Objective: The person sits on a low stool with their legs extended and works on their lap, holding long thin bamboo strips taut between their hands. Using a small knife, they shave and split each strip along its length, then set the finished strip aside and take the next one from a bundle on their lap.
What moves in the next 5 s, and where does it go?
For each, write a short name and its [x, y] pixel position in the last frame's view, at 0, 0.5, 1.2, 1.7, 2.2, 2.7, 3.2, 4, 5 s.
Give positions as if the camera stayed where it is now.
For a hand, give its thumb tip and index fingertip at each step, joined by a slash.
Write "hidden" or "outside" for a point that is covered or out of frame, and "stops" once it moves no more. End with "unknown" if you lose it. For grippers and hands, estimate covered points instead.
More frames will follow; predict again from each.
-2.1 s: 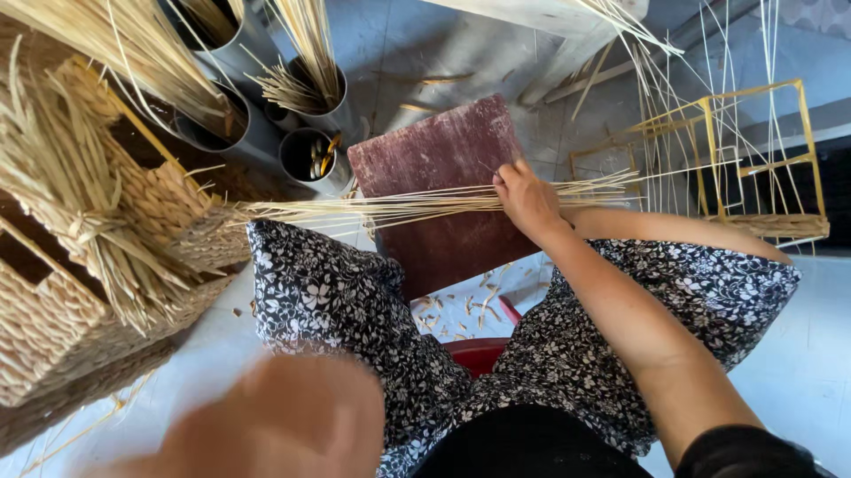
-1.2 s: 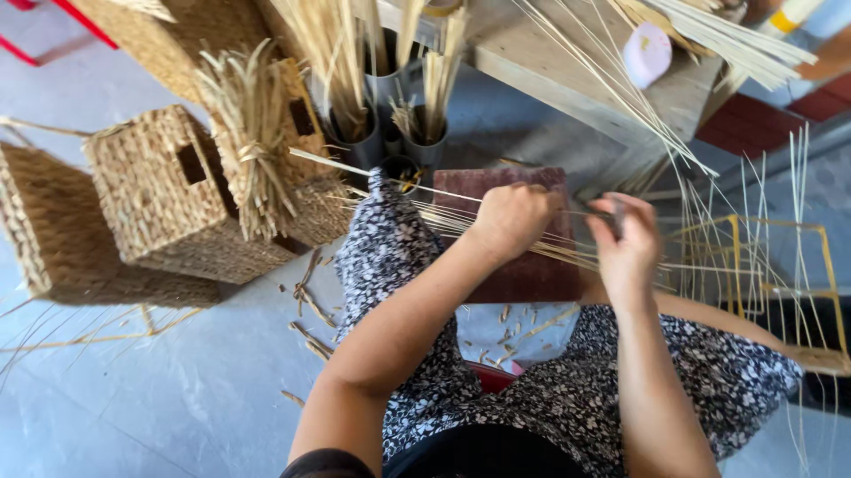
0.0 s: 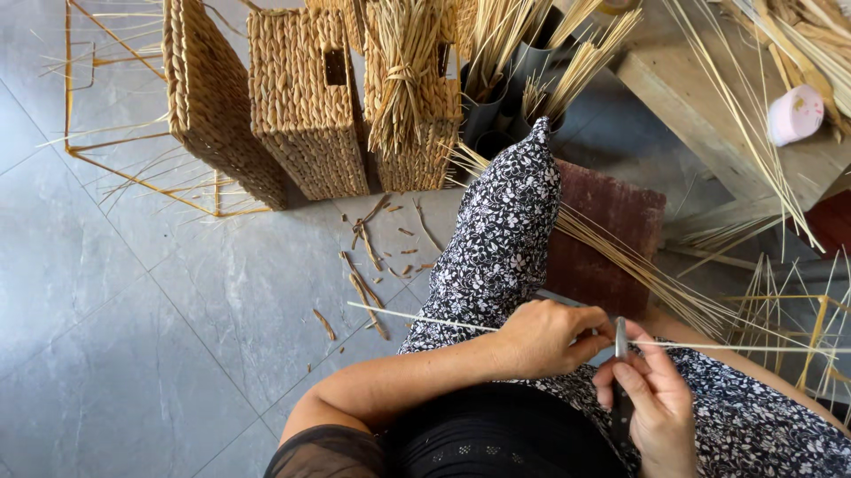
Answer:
small black-handled knife: [621, 378] [657, 377] [790, 445] [612, 354] [615, 369] [722, 405] [648, 411] [631, 403] [647, 390]
long thin bamboo strip: [598, 340] [599, 339] [554, 307] [621, 300] [582, 320] [535, 318] [627, 320] [690, 342] [672, 299]
left hand: [605, 347]/[606, 334] [588, 343]/[588, 336] [533, 303]/[533, 299] [571, 307]/[574, 300] [535, 319]/[538, 317] [502, 312]/[509, 314] [529, 320]/[534, 327] [539, 339]/[543, 351] [533, 324]/[536, 332]
right hand: [622, 365]/[621, 324] [663, 360]/[664, 333] [824, 428]/[829, 414] [613, 363]/[616, 323] [620, 346]/[618, 316] [749, 387]/[763, 356] [674, 387]/[650, 330] [645, 387]/[655, 326] [677, 380]/[706, 337]

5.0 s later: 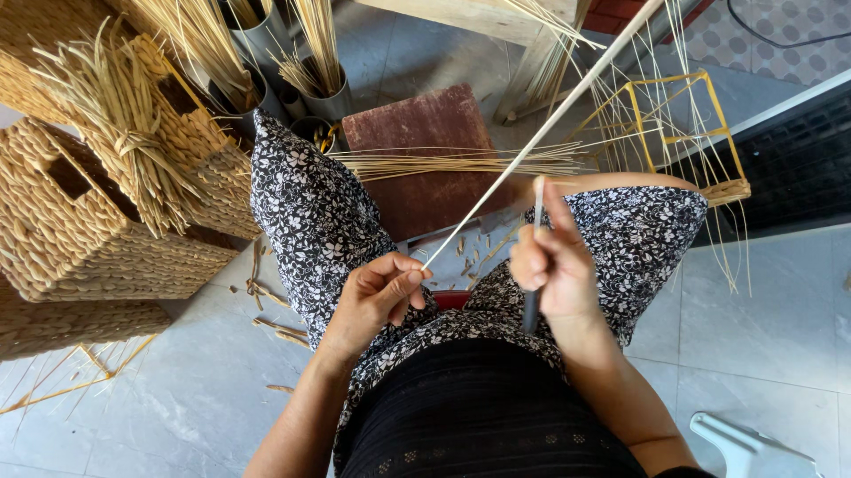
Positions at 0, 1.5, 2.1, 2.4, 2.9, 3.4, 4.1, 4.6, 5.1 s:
small black-handled knife: [535, 259] [646, 225] [496, 261] [546, 246] [615, 233] [552, 248] [489, 262] [485, 253] [553, 240]
long thin bamboo strip: [505, 173] [387, 264] [470, 240] [424, 266] [368, 242] [18, 91] [511, 220] [467, 233] [456, 242]
left hand: [417, 273]/[427, 276] [367, 275]/[375, 272] [428, 272]/[429, 265] [408, 278]/[409, 271] [343, 262]/[349, 254] outside [437, 258]/[447, 257] [431, 260]/[432, 254] [392, 276]/[396, 273]
right hand: [549, 234]/[548, 185] [660, 196]/[663, 166] [487, 250]/[470, 231] [541, 225]/[527, 207] [622, 208]/[619, 185] [548, 225]/[534, 206] [480, 246]/[463, 222] [480, 244]/[465, 224] [550, 216]/[539, 195]

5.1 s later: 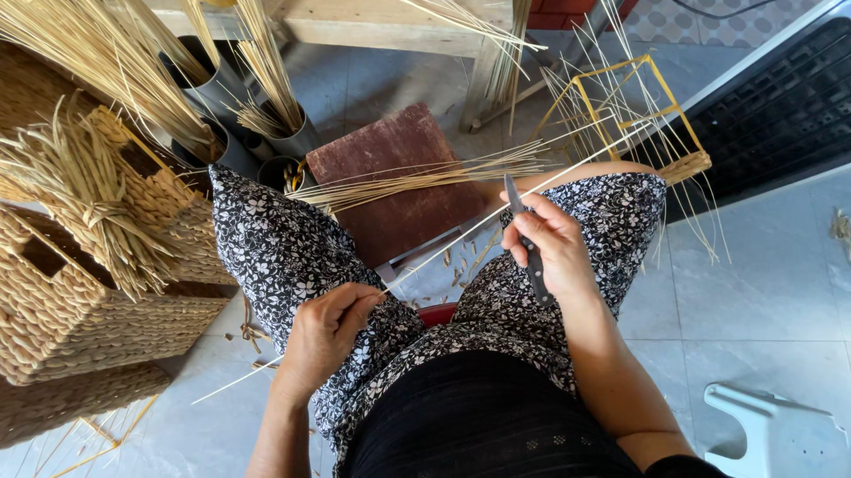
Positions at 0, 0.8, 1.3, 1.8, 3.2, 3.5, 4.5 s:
small black-handled knife: [527, 239] [634, 216] [503, 248] [504, 241] [509, 265] [510, 265] [451, 265]
long thin bamboo strip: [432, 256] [387, 264] [402, 248] [407, 251] [405, 252] [404, 251] [432, 253]
left hand: [373, 300]/[378, 296] [327, 310]/[335, 305] [336, 308]/[345, 305] [343, 312]/[351, 307] [346, 308]/[353, 305] [344, 310]/[352, 306] [386, 300]/[387, 295]
right hand: [520, 216]/[506, 198] [645, 186]/[646, 159] [499, 234]/[508, 178] [507, 221]/[511, 171] [523, 220]/[511, 171] [525, 221]/[518, 171] [450, 262]/[431, 241]

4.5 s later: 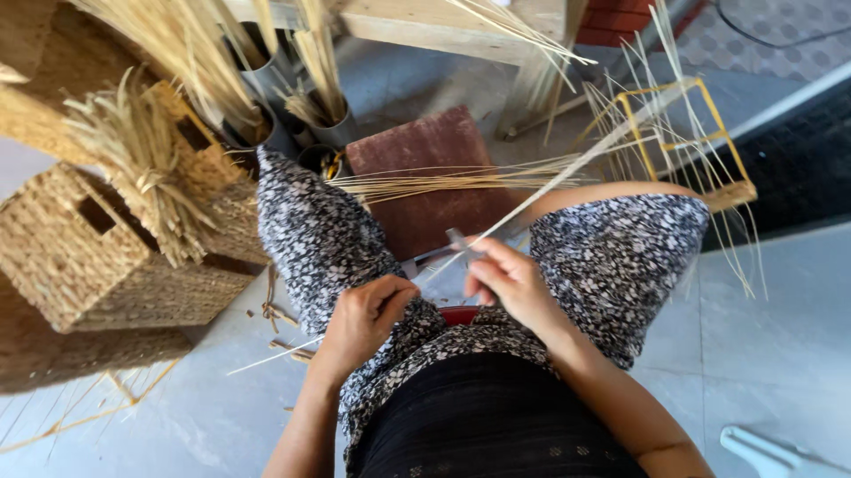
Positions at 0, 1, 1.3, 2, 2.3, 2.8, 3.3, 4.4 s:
small black-handled knife: [476, 268] [578, 248] [522, 260] [665, 222] [658, 231] [520, 273] [507, 280] [580, 277]
long thin bamboo strip: [459, 254] [454, 238] [474, 243] [448, 257] [441, 232] [457, 254] [466, 259] [437, 252]
left hand: [410, 294]/[411, 290] [435, 255]/[435, 250] [457, 260]/[454, 253] [410, 274]/[407, 270] [415, 257]/[414, 254] [439, 272]/[438, 264] [424, 290]/[420, 285] [389, 288]/[389, 281]
right hand: [475, 265]/[459, 242] [571, 219]/[559, 195] [509, 242]/[494, 221] [668, 183]/[664, 171] [655, 190]/[648, 173] [512, 260]/[493, 240] [495, 263]/[478, 247] [575, 247]/[565, 215]

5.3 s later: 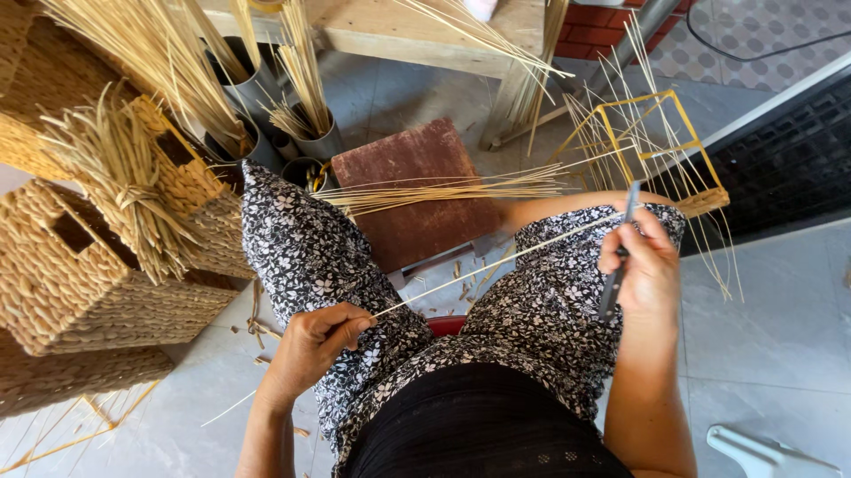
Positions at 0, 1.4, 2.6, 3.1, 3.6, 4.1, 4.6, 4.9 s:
small black-handled knife: [620, 252] [588, 256] [475, 284] [466, 292] [609, 249] [542, 209] [543, 151] [538, 46]
long thin bamboo strip: [419, 296] [415, 284] [501, 231] [509, 230] [420, 267] [441, 211] [436, 135] [473, 29]
left hand: [367, 322]/[372, 320] [358, 314]/[360, 306] [413, 288]/[414, 288] [409, 290]/[411, 290] [342, 299]/[343, 294] [374, 223]/[371, 217] [390, 135]/[388, 115] [433, 183]/[430, 181]
right hand: [626, 228]/[621, 206] [592, 233]/[586, 209] [472, 277]/[457, 252] [467, 281]/[452, 256] [613, 222]/[609, 203] [522, 210]/[524, 189] [529, 154]/[533, 151] [525, 46]/[541, 51]

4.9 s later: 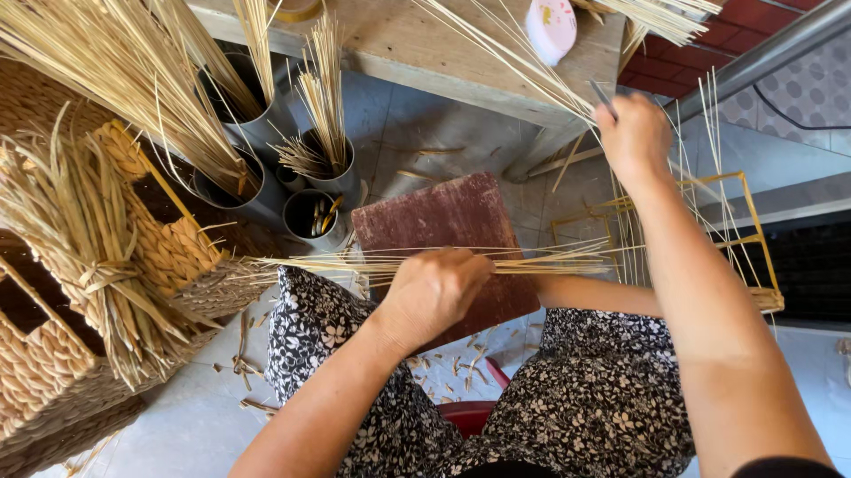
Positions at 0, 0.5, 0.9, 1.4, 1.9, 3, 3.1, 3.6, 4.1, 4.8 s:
small black-handled knife: [606, 104] [541, 37] [513, 233] [531, 249] [510, 227] [522, 432] [527, 426] [620, 396] [668, 395] [631, 415]
long thin bamboo strip: [532, 69] [518, 58] hidden hidden hidden hidden hidden hidden hidden hidden
long thin bamboo strip: hidden hidden [454, 248] [447, 224] [466, 222] [574, 356] [538, 362] [514, 385] [500, 403] [488, 433]
left hand: [481, 276]/[478, 275] [464, 238]/[462, 237] [433, 211]/[431, 205] [437, 194]/[433, 194] [451, 225]/[448, 224] [443, 431]/[450, 411] [427, 431]/[434, 413] [396, 446]/[405, 430] [387, 459]/[394, 433] [449, 456]/[455, 442]
right hand: [591, 101]/[608, 109] [518, 28]/[525, 14] [498, 239]/[499, 231] [482, 226]/[489, 222] [490, 224]/[499, 221] [509, 410]/[481, 367] [513, 401]/[485, 366] [626, 363]/[608, 320] [686, 365]/[668, 316] [640, 386]/[617, 340]

